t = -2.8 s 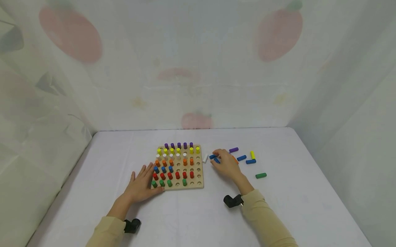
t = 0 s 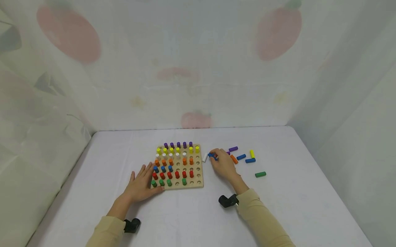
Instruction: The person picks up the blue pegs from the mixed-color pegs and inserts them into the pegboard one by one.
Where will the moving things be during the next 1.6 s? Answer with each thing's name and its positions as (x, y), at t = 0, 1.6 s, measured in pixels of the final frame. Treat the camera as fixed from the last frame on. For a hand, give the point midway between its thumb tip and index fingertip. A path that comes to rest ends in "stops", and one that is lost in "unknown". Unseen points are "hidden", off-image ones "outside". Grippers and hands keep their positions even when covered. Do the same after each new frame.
blue peg: (212, 155) (195, 152)
right hand: (206, 156) (189, 153)

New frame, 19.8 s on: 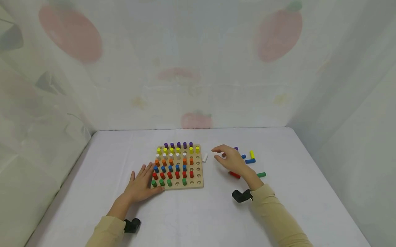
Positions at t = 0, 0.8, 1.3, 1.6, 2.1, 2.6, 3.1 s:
right hand: (209, 154) (228, 153) (234, 154) (235, 156) stops

